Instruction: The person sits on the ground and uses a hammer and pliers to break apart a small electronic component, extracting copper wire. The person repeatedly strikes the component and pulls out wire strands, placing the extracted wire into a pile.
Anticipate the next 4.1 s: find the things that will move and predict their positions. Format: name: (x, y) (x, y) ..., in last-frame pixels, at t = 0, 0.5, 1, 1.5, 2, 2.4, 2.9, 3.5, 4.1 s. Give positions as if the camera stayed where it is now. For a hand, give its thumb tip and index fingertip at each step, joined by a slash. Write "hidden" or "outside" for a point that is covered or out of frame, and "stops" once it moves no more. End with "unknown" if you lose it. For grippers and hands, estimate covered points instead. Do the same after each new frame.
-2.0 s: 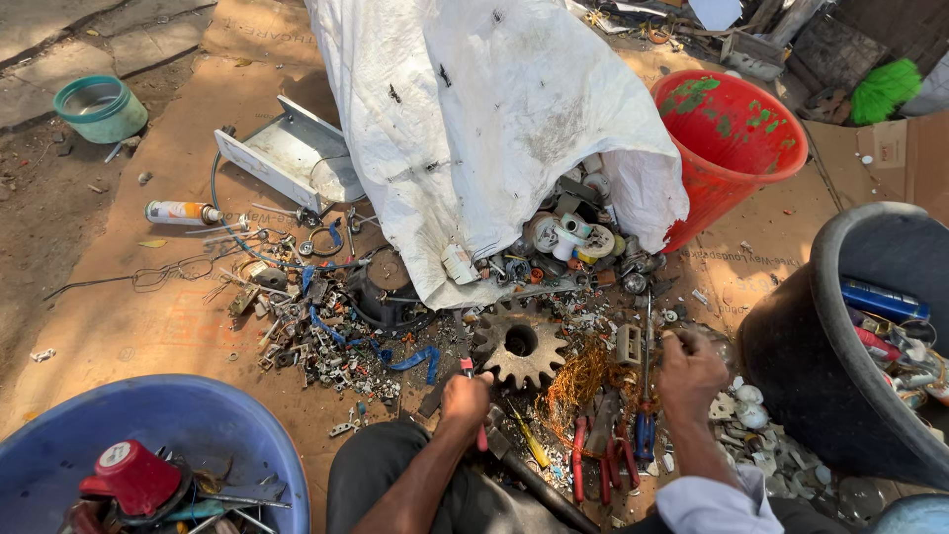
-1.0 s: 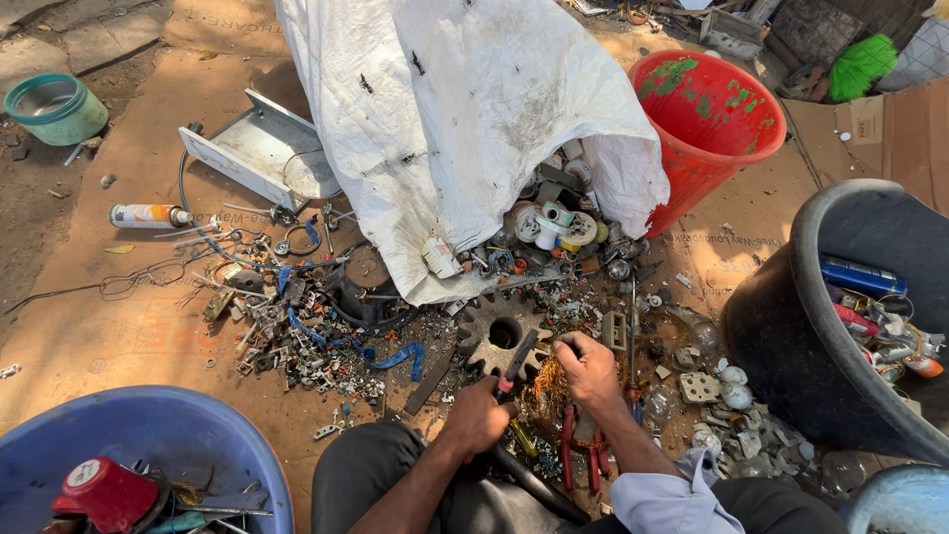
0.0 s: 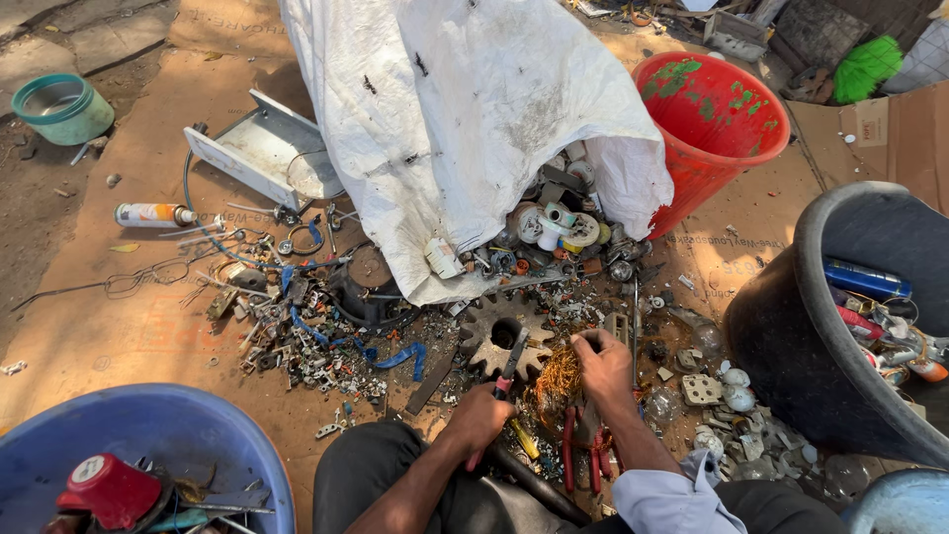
red-handled pliers: (504, 383) (508, 382) (509, 383) (510, 384) (507, 387) (505, 392) (510, 402) (503, 397) (477, 385)
small copper-wound component: (525, 334) (534, 335) (537, 337) (535, 337) (530, 332) (532, 342) (544, 350) (527, 339) hidden
left hand: (512, 409)/(504, 407) (514, 406)/(496, 390) (513, 408)/(498, 393) (517, 408)/(503, 391) (524, 402)/(524, 404) (526, 407)/(526, 414) (524, 420)/(520, 423) (519, 414)/(513, 417) (491, 373)/(495, 388)
right hand: (577, 343)/(574, 343) (549, 354)/(545, 347) (553, 346)/(548, 340) (560, 345)/(557, 348) (557, 349)/(552, 351) (574, 338)/(565, 339) (574, 331)/(576, 341) (617, 318)/(618, 327) (637, 317)/(636, 324)

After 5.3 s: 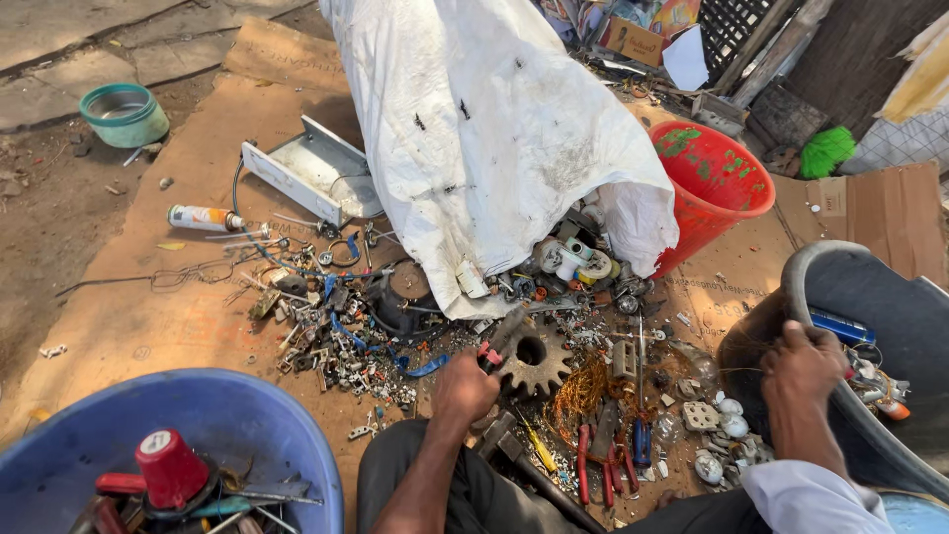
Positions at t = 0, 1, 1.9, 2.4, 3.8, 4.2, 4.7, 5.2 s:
red-handled pliers: (488, 355) (527, 400) (485, 412) (486, 410) (442, 379) stops
metal-handled hammer: (526, 467) (526, 467) (526, 467) (526, 467) (526, 467) (521, 464) (524, 449) (567, 359)
small copper-wound component: (519, 316) hidden hidden hidden (513, 370) (508, 365) stops
left hand: (491, 379)/(477, 354) (551, 425)/(544, 426) (521, 416)/(501, 431) (512, 411)/(496, 434) (506, 378)/(503, 365) (502, 374)/(501, 359) (499, 367)/(499, 353) (497, 368)/(493, 367)
right hand: (785, 322)/(789, 326) (590, 336)/(589, 339) (614, 347)/(615, 347) (604, 384)/(600, 362) (524, 374)/(519, 359) (524, 474)/(538, 444) (535, 475)/(543, 450) (558, 379)/(563, 387)

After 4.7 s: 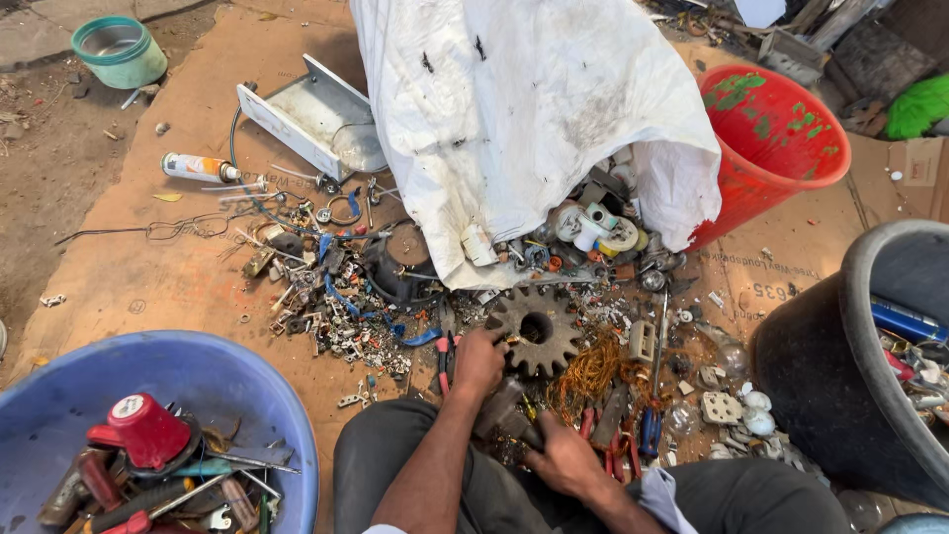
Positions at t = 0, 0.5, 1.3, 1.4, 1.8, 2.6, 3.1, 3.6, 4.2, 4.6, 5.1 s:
metal-handled hammer: (523, 427) (577, 344) (546, 347) (565, 347) (551, 342) (545, 346) (560, 337) (557, 343) (560, 346) stops
left hand: (503, 341)/(505, 325) (501, 340)/(498, 338) (499, 339)/(495, 339) (498, 339)/(495, 340) (500, 338)/(495, 339) (508, 344)/(494, 333) (505, 345)/(492, 330) (503, 345)/(494, 334) (502, 356)/(499, 344) stops
right hand: (534, 454)/(545, 428) (565, 359)/(571, 367) (543, 358)/(554, 366) (555, 349)/(562, 350) (541, 350)/(552, 364) (546, 354)/(557, 358) (554, 347)/(554, 355) (556, 351)/(559, 373) (552, 354)/(565, 369) (555, 352)/(564, 372) (552, 356)/(562, 364)

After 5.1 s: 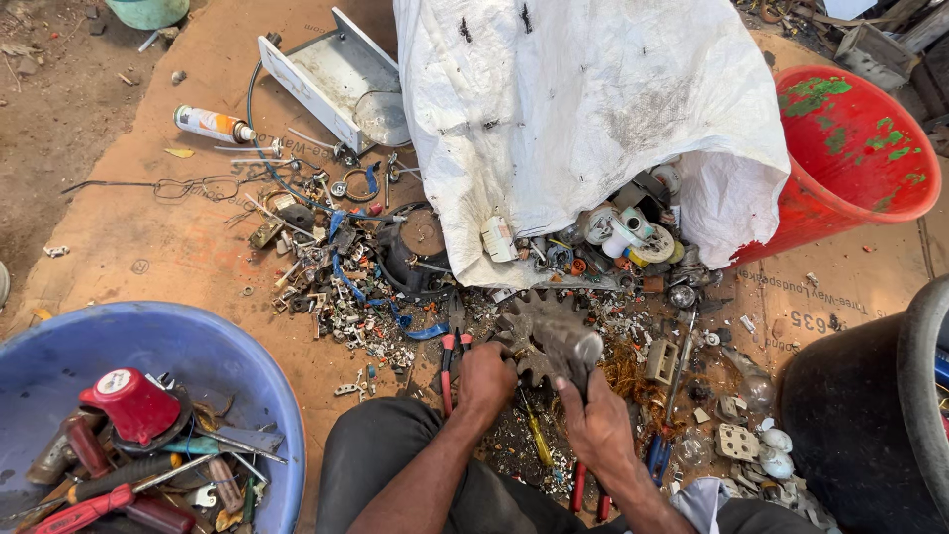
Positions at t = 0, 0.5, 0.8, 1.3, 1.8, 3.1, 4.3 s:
metal-handled hammer: (577, 372) (556, 371) (578, 369) (556, 374) (563, 362) (522, 472) (522, 472)
small copper-wound component: (515, 356) (514, 355) (512, 360) (514, 362) (510, 362) (548, 367) (542, 370)
left hand: (507, 365)/(508, 354) (508, 365)/(507, 360) (502, 358)/(508, 361) (496, 359)/(502, 360) (495, 356)/(503, 356) (545, 363)/(548, 362) (543, 357)/(547, 371)
right hand: (563, 381)/(572, 389) (556, 377)/(567, 385) (566, 381)/(573, 391) (548, 382)/(560, 387) (554, 369)/(559, 387) (555, 375)/(556, 371) (549, 382)/(551, 385)

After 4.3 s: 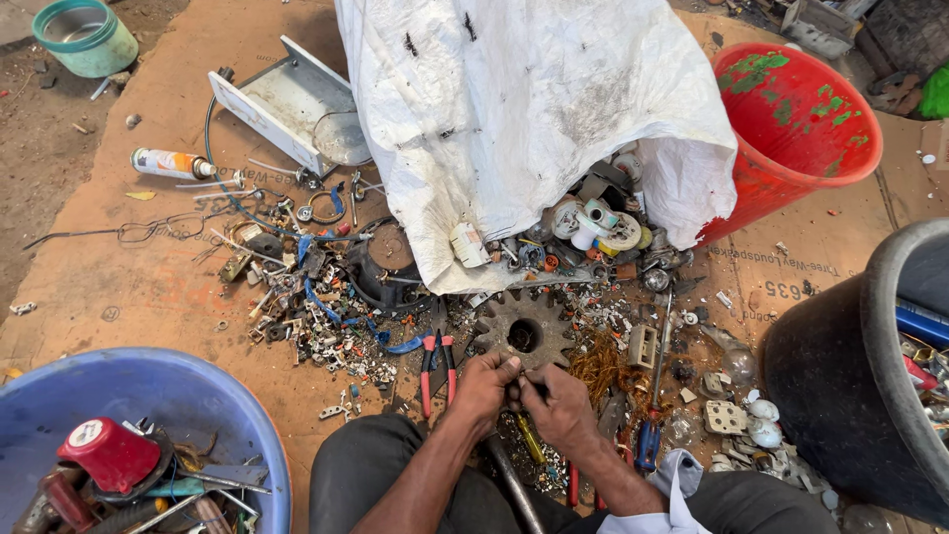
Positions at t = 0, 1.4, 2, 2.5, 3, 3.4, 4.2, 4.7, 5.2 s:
metal-handled hammer: (507, 475) (515, 452) (523, 363) (523, 364) (582, 348) (555, 359) (747, 398) (760, 390) (748, 394)
small copper-wound component: (517, 371) (499, 345) hidden hidden (497, 347) (492, 346) (512, 353) stops
flat steel chisel: (611, 417) (611, 417) hidden hidden hidden hidden (641, 426) (636, 408) (638, 429)
left hand: (517, 357)/(523, 371) (485, 346)/(480, 340) (452, 325)/(445, 325) (437, 319)/(432, 317) (496, 358)/(483, 346) (484, 356)/(479, 355) (635, 447)/(630, 440) (633, 421)/(621, 412) (607, 418)/(604, 408)
right hand: (524, 381)/(527, 384) (507, 468)/(518, 476) (524, 392)/(538, 364) (532, 385)/(549, 369) (569, 371)/(567, 365) (548, 389)/(549, 377) (737, 379)/(723, 376) (739, 379)/(727, 374) (727, 387)/(718, 385)

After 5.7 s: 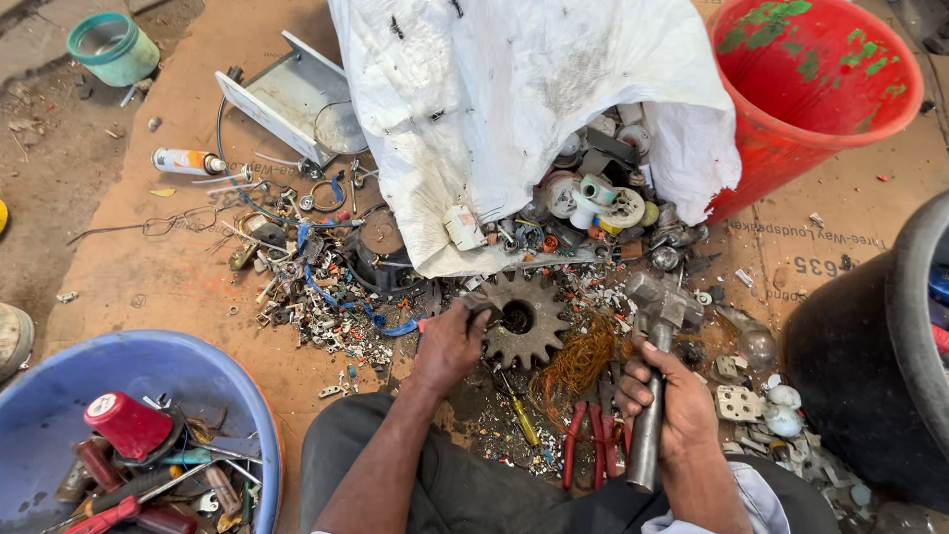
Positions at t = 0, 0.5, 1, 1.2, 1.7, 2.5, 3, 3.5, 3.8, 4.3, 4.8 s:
metal-handled hammer: (657, 349) (651, 343) (653, 340) (639, 336) (546, 293) (531, 305) (541, 292) (554, 289) (523, 304) (517, 319) (535, 405)
flat steel chisel: (480, 307) (483, 303) (489, 306) (489, 309) (491, 307) (485, 311) (486, 309) (487, 304) (485, 313) (459, 303) (434, 294)
left hand: (487, 314)/(483, 309) (489, 319)/(477, 312) (493, 317)/(486, 314) (496, 316)/(491, 316) (495, 314)/(490, 306) (491, 317)/(484, 307) (493, 315)/(486, 310) (491, 313)/(485, 305) (492, 311)/(487, 298) (482, 313)/(479, 285) (417, 284)/(419, 288)
right hand: (651, 350)/(641, 347) (644, 345)/(632, 338) (643, 343)/(631, 335) (618, 350)/(619, 345) (555, 344)/(567, 296) (552, 363)/(570, 307) (560, 352)/(564, 309) (563, 347)/(581, 303) (542, 344)/(556, 313) (534, 360)/(548, 323) (526, 435)/(535, 425)

